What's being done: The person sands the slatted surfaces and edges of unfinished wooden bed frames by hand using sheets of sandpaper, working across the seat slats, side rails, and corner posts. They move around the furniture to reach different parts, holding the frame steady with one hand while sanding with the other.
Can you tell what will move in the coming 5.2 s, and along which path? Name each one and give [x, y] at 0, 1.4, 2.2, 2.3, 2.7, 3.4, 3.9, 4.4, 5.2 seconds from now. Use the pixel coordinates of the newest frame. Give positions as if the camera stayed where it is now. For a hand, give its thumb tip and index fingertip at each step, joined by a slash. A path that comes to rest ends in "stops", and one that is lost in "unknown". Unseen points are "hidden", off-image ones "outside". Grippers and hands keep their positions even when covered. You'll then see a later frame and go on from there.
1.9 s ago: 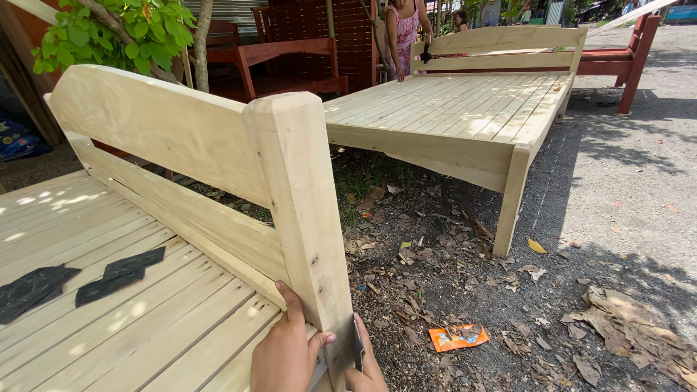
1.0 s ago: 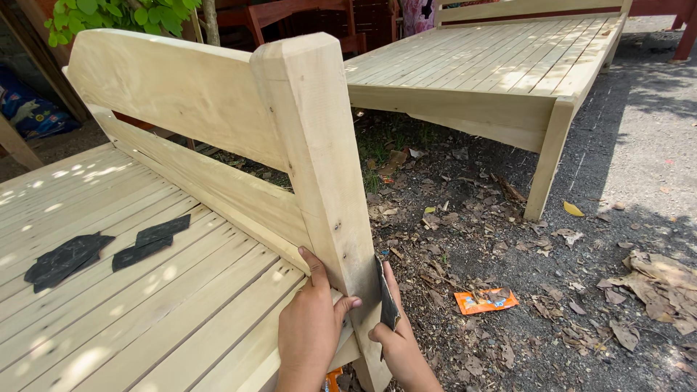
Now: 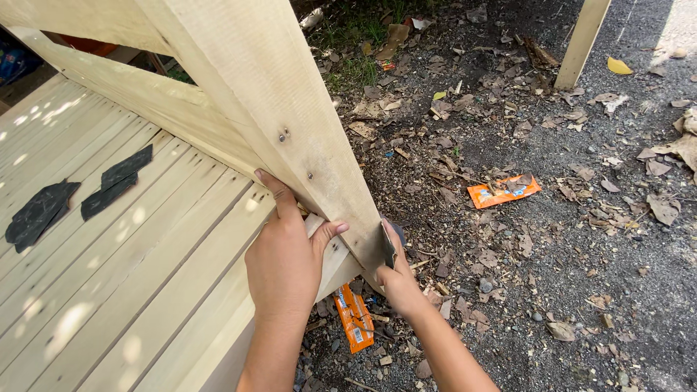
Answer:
black sandpaper sheet: [388, 245] [388, 221] [379, 225] [375, 220] [375, 226] [375, 233] [366, 222] [346, 220] [376, 252]
left hand: [349, 223]/[258, 168] [331, 231]/[239, 180] [332, 231]/[241, 178] [332, 231]/[240, 179] [333, 243]/[235, 180] [330, 241]/[234, 182] [328, 242]/[230, 179] [322, 245]/[225, 184] [328, 242]/[229, 180]
right hand: [382, 272]/[383, 222] [398, 229]/[389, 225] [382, 240]/[377, 237] [380, 240]/[375, 241] [378, 235]/[373, 232] [371, 245]/[367, 243] [372, 246]/[375, 234] [353, 273]/[359, 217] [356, 289]/[386, 250]

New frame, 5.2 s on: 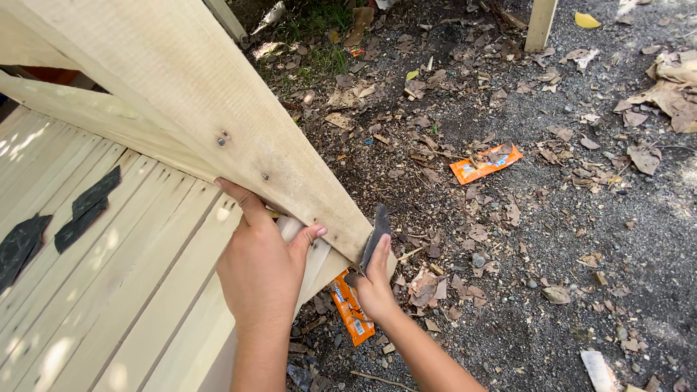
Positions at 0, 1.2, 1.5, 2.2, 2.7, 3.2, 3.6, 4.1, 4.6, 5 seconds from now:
black sandpaper sheet: [376, 235] [328, 182] [360, 173] [309, 149] [311, 161] [310, 186] [314, 180] [294, 193] [298, 188] [325, 213]
left hand: [326, 229]/[216, 179] [312, 196]/[297, 148] [327, 191]/[331, 171] [249, 172]/[267, 184] [238, 167]/[260, 176] [228, 172]/[249, 186] [247, 184]/[259, 200] [218, 174]/[243, 177] [272, 184]/[283, 177] [372, 222]/[379, 212]
right hand: [361, 275]/[386, 232] [337, 176]/[347, 155] [348, 120]/[336, 109] [320, 86]/[322, 80] [309, 105]/[313, 115] [307, 138]/[323, 139] [303, 130]/[315, 135] [316, 142]/[314, 147] [310, 112]/[312, 130] [338, 122]/[334, 136]

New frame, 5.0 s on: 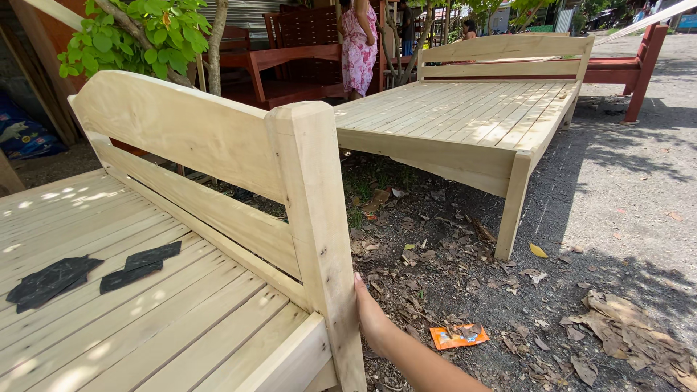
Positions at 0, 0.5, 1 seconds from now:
black sandpaper sheet: [327, 341] [337, 374] outside
right hand: [357, 273]/[347, 281] [356, 284]/[338, 286] [370, 285]/[348, 280]

